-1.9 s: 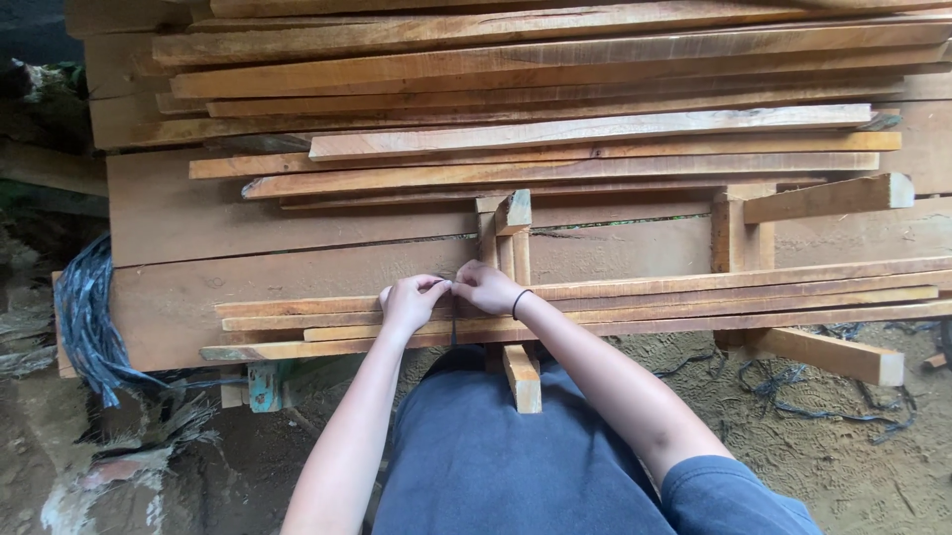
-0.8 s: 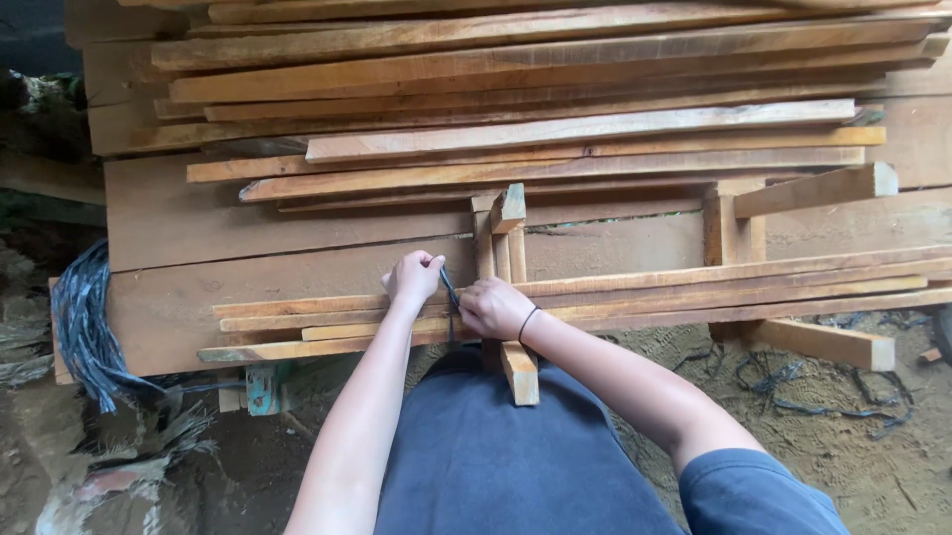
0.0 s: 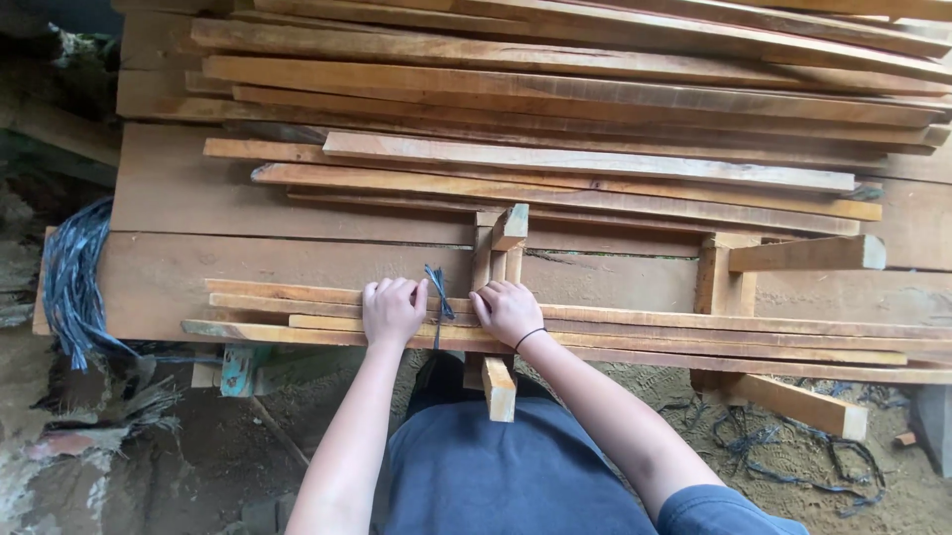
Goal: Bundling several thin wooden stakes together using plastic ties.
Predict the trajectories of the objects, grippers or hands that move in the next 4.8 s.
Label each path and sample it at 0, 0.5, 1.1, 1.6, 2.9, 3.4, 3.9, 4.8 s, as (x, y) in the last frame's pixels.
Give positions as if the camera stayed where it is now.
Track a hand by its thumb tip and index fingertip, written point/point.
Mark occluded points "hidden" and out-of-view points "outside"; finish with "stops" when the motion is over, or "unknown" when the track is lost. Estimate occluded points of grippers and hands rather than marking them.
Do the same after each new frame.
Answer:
dark blue plastic tie: hidden hidden hidden hidden (319, 244) (539, 290) (604, 327) (629, 391)
left hand: (425, 282)/(416, 297) (408, 285)/(405, 280) (68, 307)/(66, 303) (17, 296)/(14, 288) (303, 239)/(322, 251) (528, 267)/(522, 275) (607, 325)/(594, 331) (637, 318)/(605, 317)
right hand: (476, 297)/(482, 301) (437, 286)/(440, 288) (106, 281)/(117, 286) (66, 286)/(77, 290) (334, 263)/(323, 260) (567, 328)/(550, 320) (615, 341)/(602, 334) (641, 390)/(634, 382)

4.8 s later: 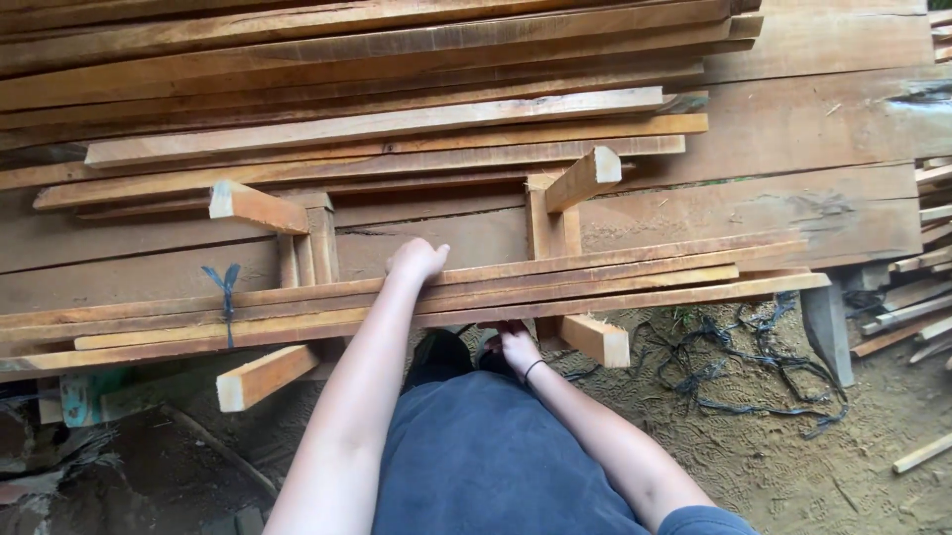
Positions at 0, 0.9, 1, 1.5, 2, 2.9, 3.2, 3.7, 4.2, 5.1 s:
dark blue plastic tie: (473, 325) hidden hidden hidden hidden (484, 260) (493, 256) (461, 252) (478, 251) (468, 232)
left hand: (445, 250)/(427, 258) (484, 274)/(472, 284) (485, 276)/(474, 287) (481, 272)/(472, 285) (482, 276)/(475, 285) (463, 257)/(471, 242) (468, 251)/(469, 238) (469, 205)/(478, 203) (514, 178)/(517, 202) (471, 250)/(476, 259)
right hand: (495, 323)/(495, 317) (474, 338)/(478, 344) (472, 337)/(475, 342) (475, 332)/(478, 342) (465, 345)/(474, 353) (450, 322)/(450, 335) (466, 337)/(469, 341) (489, 333)/(481, 346) (480, 289)/(499, 272) (494, 317)/(505, 331)

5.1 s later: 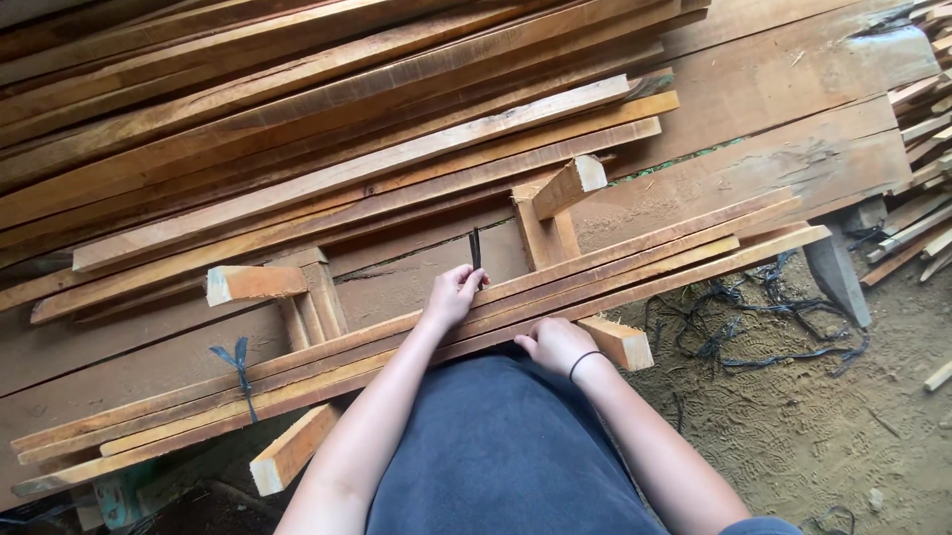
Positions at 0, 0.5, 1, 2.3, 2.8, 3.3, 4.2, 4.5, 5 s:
dark blue plastic tie: (476, 259) (480, 281) (493, 281) (477, 263) (479, 269) (478, 266) (481, 277) stops
left hand: (482, 275)/(489, 283) (480, 287)/(486, 285) (481, 291)/(491, 293) (480, 268)/(481, 271) (443, 261)/(431, 267) (474, 265)/(483, 265) (482, 275)/(479, 272) (484, 274)/(483, 275) (478, 256)/(481, 270)
right hand: (518, 338)/(531, 349) (497, 288)/(503, 307) (477, 248)/(490, 268) (482, 278)/(484, 288) (481, 270)/(478, 287) (478, 267)/(478, 278) (489, 289)/(487, 291) (490, 297)/(486, 301) (493, 276)/(485, 272)

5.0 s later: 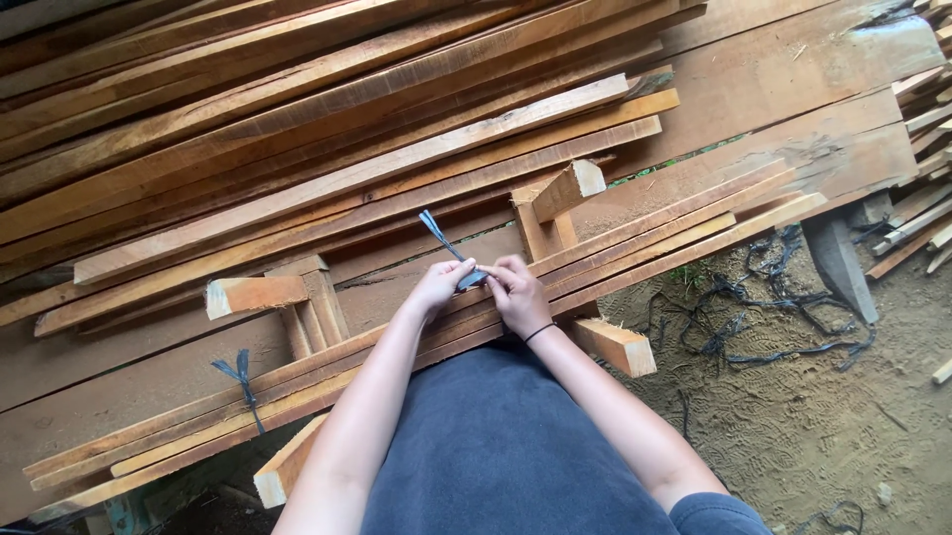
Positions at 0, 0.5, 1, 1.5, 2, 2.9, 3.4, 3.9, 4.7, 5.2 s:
dark blue plastic tie: (473, 278) (479, 291) (482, 286) (472, 292) (475, 276) (478, 301) (484, 288) (481, 278) (487, 283) (486, 284)
left hand: (472, 258)/(476, 272) (464, 244)/(472, 259) (474, 230)/(481, 246) (470, 257)/(475, 259) (478, 275)/(481, 277) (460, 264)/(465, 264) (453, 241)/(464, 255) (449, 242)/(465, 260) (480, 273)/(483, 282) (478, 283)/(482, 279)
right hand: (487, 278)/(479, 274) (483, 315)/(485, 320) (491, 314)/(490, 317) (484, 298)/(491, 300) (478, 275)/(482, 293) (488, 320)/(485, 325) (490, 274)/(485, 270) (481, 282)/(475, 289) (487, 280)/(480, 287) (479, 287)/(492, 275)

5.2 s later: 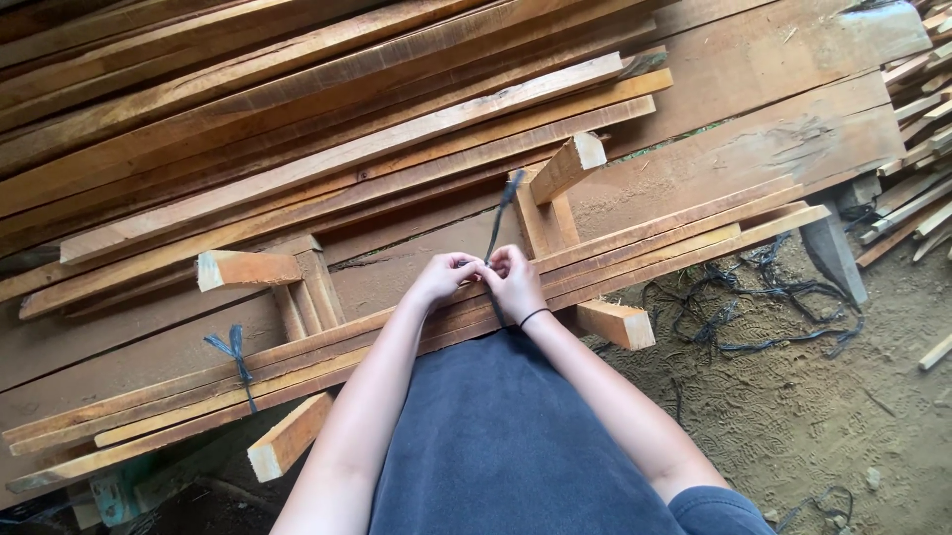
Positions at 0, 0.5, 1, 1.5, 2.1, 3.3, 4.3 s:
dark blue plastic tie: (486, 267) (488, 270) (487, 276) (486, 272) (489, 277) (475, 300) hidden
left hand: (479, 266)/(482, 263) (480, 268)/(481, 267) (483, 264)/(481, 271) (484, 260)/(480, 271) (483, 246)/(477, 250) (398, 360)/(388, 307) (399, 345)/(398, 352)
right hand: (480, 269)/(493, 258) (487, 271)/(486, 267) (473, 285)/(489, 285) (487, 277)/(500, 278) (487, 293)/(498, 302) (494, 336)/(471, 279) (486, 336)/(481, 269)

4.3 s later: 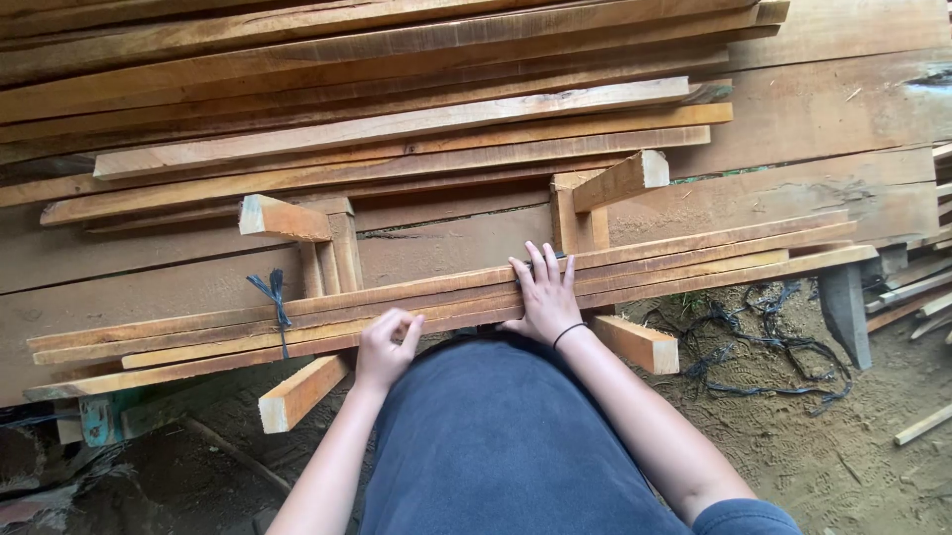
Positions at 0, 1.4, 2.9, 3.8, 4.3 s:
bundle of thin wooden stakes: (454, 302) (443, 290) (444, 270) (437, 242) (448, 251)
dark blue plastic tie: (278, 305) (277, 290) (288, 306) (278, 261) (282, 268)
left hand: (424, 319)/(421, 326) (377, 287)/(391, 301) (366, 274)/(384, 280) (379, 244)/(416, 278) (432, 208)/(417, 235)
right hand: (507, 326)/(515, 259) (478, 317)/(462, 251) (488, 297)/(477, 226) (491, 279)/(481, 212) (485, 203)/(522, 223)

